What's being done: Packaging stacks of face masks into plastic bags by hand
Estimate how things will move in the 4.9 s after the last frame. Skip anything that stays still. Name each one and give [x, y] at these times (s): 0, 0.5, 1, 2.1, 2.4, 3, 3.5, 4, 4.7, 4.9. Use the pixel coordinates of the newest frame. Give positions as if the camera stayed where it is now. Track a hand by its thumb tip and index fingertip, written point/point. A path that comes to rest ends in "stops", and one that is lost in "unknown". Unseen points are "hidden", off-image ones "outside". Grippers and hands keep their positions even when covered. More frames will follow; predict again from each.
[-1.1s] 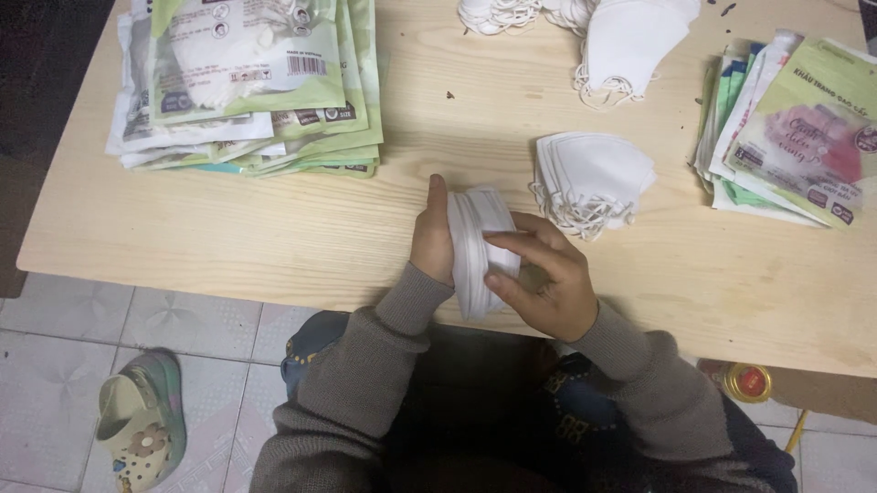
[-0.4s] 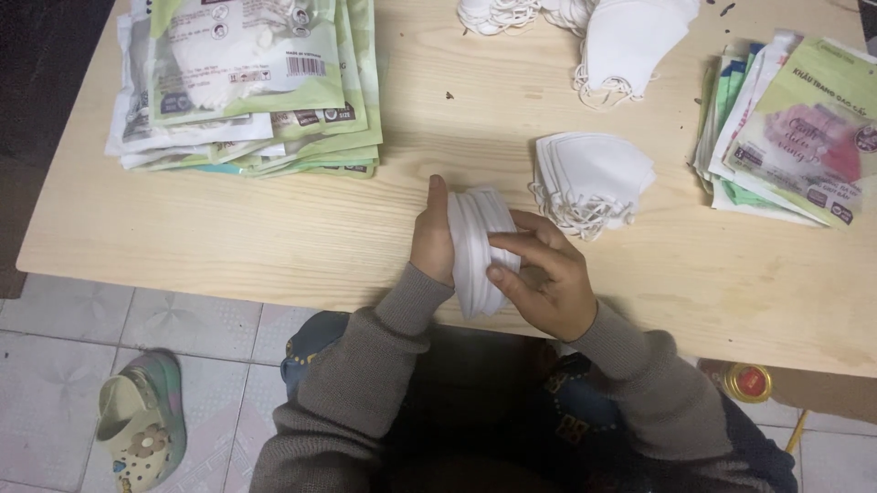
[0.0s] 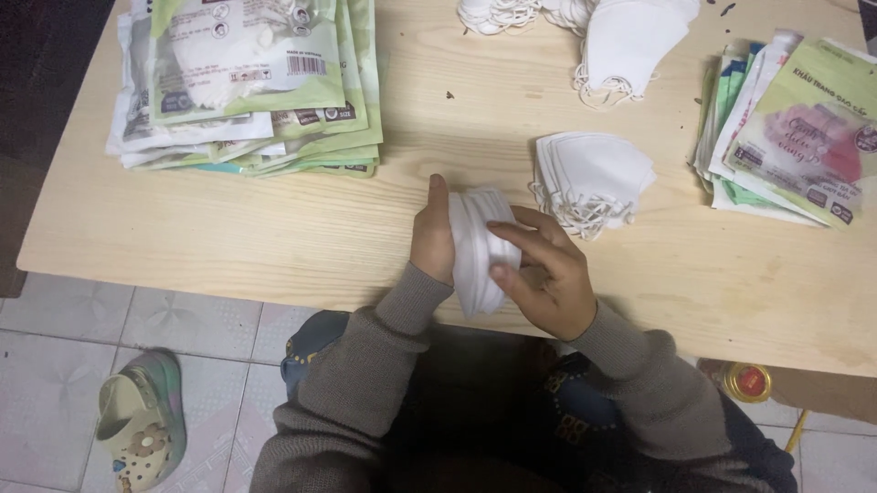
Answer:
stack of white face masks: [481, 251] [482, 244] [493, 205] [395, 189] [334, 182] [286, 194] [251, 208] [497, 269] [646, 254] [605, 263]
light green plastic mask bag: [806, 131] [806, 131] [806, 131] [806, 131] [818, 125] [788, 165] [469, 262] [429, 255] [442, 245] [438, 239]
left hand: [434, 174]/[456, 198] [457, 180]/[466, 191] [499, 234]/[484, 192] [423, 228]/[407, 177] [370, 217]/[352, 173] [326, 231]/[303, 180] [298, 243]/[275, 200] [483, 301]/[486, 266] [504, 284]/[505, 235] [482, 266]/[480, 230]
right hand: [496, 263]/[493, 228] [496, 251]/[518, 196] [523, 235]/[546, 183] [792, 220]/[804, 173] [797, 204]/[803, 196] [784, 184]/[777, 135] [394, 241]/[398, 232] [533, 287]/[515, 249] [655, 270]/[667, 221] [618, 281]/[617, 240]

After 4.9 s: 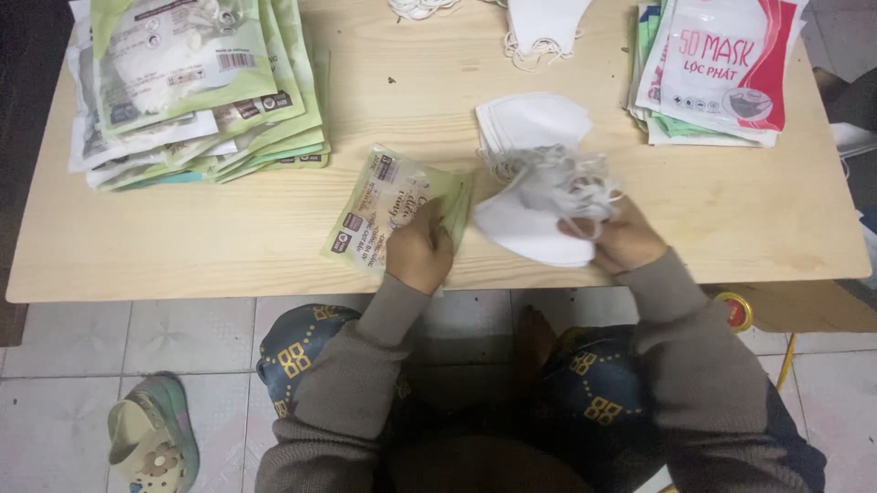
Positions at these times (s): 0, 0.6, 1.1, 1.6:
stack of white face masks: [545, 205] [497, 218] [482, 220] [466, 235]
left hand: [444, 235]/[438, 202] [434, 223]/[435, 211] [442, 228]/[442, 224] [468, 238]/[467, 230]
right hand: [559, 219]/[554, 183] [504, 241]/[506, 210] [486, 230]/[487, 206] [466, 243]/[465, 220]

